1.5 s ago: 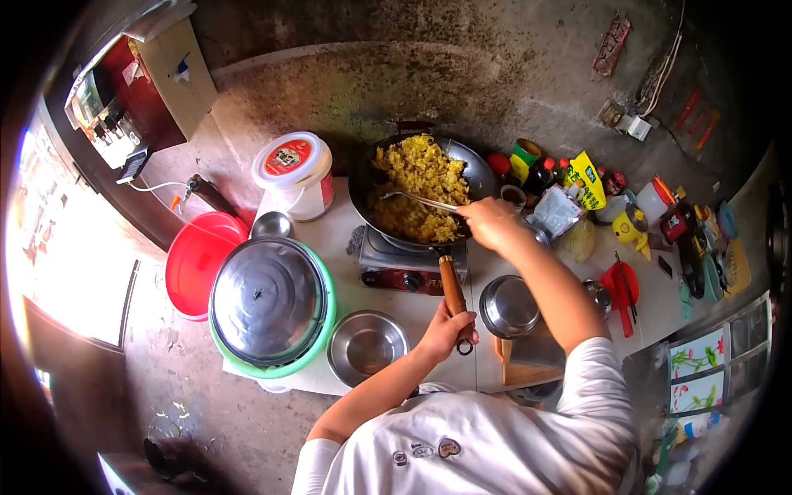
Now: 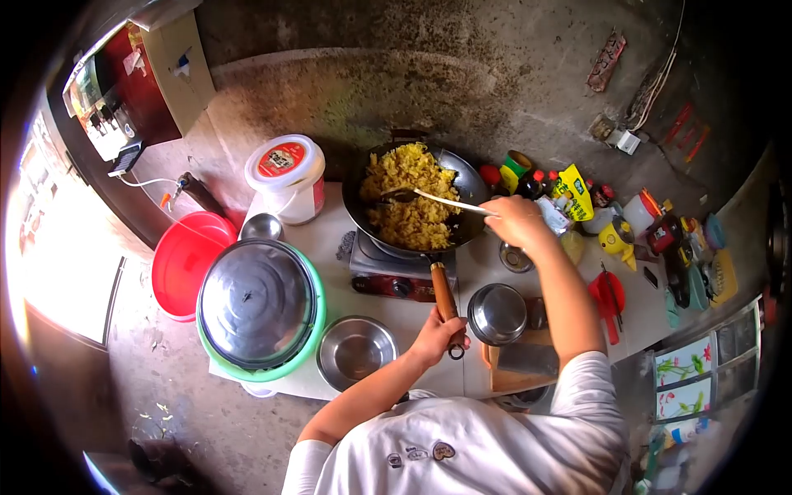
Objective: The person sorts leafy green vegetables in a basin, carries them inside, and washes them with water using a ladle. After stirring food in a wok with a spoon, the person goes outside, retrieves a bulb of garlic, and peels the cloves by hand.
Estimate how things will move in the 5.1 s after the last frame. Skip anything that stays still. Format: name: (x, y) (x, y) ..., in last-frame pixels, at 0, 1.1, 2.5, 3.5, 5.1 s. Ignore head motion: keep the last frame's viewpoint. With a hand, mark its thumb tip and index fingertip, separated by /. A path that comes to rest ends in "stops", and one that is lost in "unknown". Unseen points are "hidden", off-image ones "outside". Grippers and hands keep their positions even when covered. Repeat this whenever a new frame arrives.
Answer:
long-handled metal spoon: (436, 199) (455, 150) (437, 261) hidden hidden
left hand: (465, 320)/(454, 312) (465, 320)/(453, 310) (363, 421)/(367, 412) (152, 440)/(153, 440) (57, 292)/(59, 297)
right hand: (490, 219)/(485, 213) (492, 163)/(490, 163) (489, 304)/(494, 279) (115, 378)/(116, 375) (65, 229)/(66, 230)

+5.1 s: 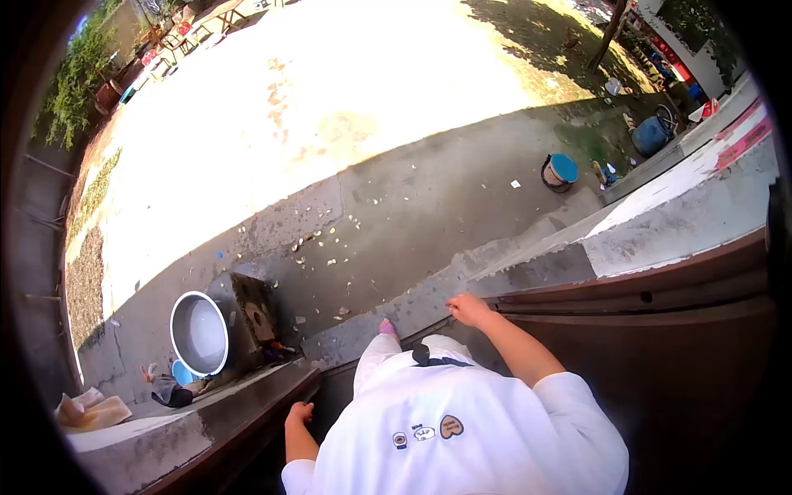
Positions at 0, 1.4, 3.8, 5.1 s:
left hand: (313, 404)/(310, 408) (349, 4)/(348, 7) outside outside
right hand: (452, 309)/(449, 306) (424, 28)/(426, 30) outside outside

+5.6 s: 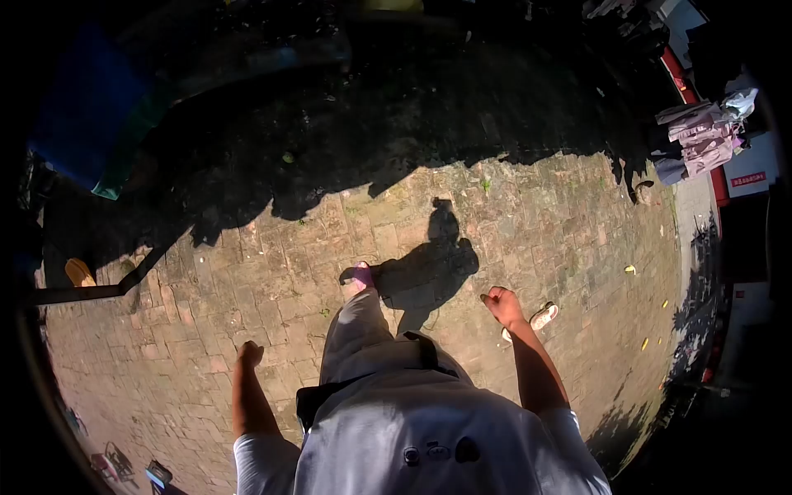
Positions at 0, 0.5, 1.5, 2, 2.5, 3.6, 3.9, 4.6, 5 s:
white garlic bulb: hidden hidden hidden hidden outside (409, 57) (364, 157) outside outside
left hand: (262, 348)/(256, 352) (323, 152)/(318, 157) (314, 39)/(319, 44) (359, 19)/(365, 23) (354, 8)/(356, 12) (414, 51)/(410, 61) (370, 146)/(365, 162) outside outside
right hand: (484, 298)/(491, 304) (478, 171)/(479, 172) outside outside outside (411, 54)/(403, 59) (363, 151)/(357, 161) outside outside

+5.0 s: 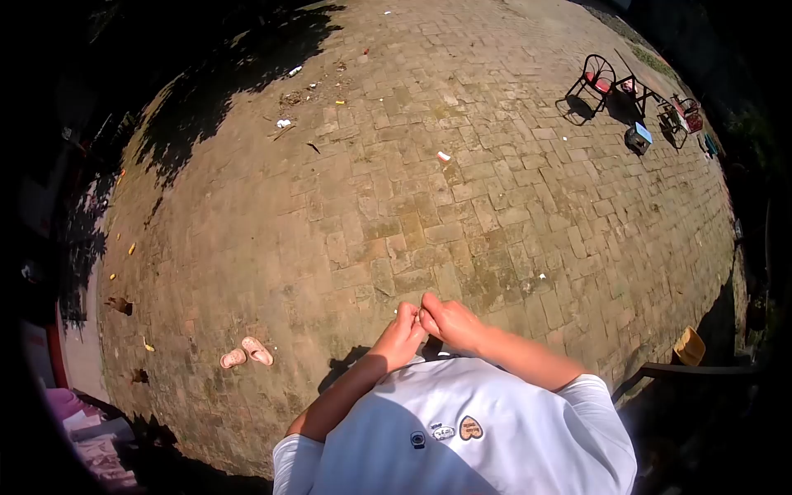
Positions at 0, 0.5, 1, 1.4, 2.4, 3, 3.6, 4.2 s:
white garlic bulb: (420, 318) (426, 84) (432, 28) (419, 0) outside outside outside outside
left hand: (417, 326)/(416, 315) (420, 87)/(422, 83) (428, 29)/(429, 30) (415, 1)/(416, 3) outside outside outside outside
right hand: (422, 316)/(431, 308) (425, 84)/(428, 84) (432, 26)/(433, 29) outside/(418, 1) outside outside outside outside

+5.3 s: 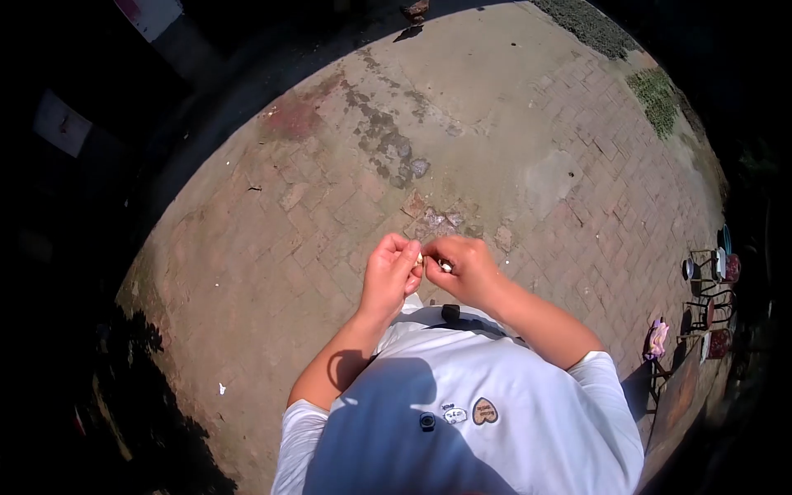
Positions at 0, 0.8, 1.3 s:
white garlic bulb: (424, 261) (378, 58) outside
left hand: (414, 242)/(411, 249) (372, 58)/(376, 61) (407, 2)/(406, 3)
right hand: (429, 264)/(432, 257) (390, 57)/(385, 50) outside

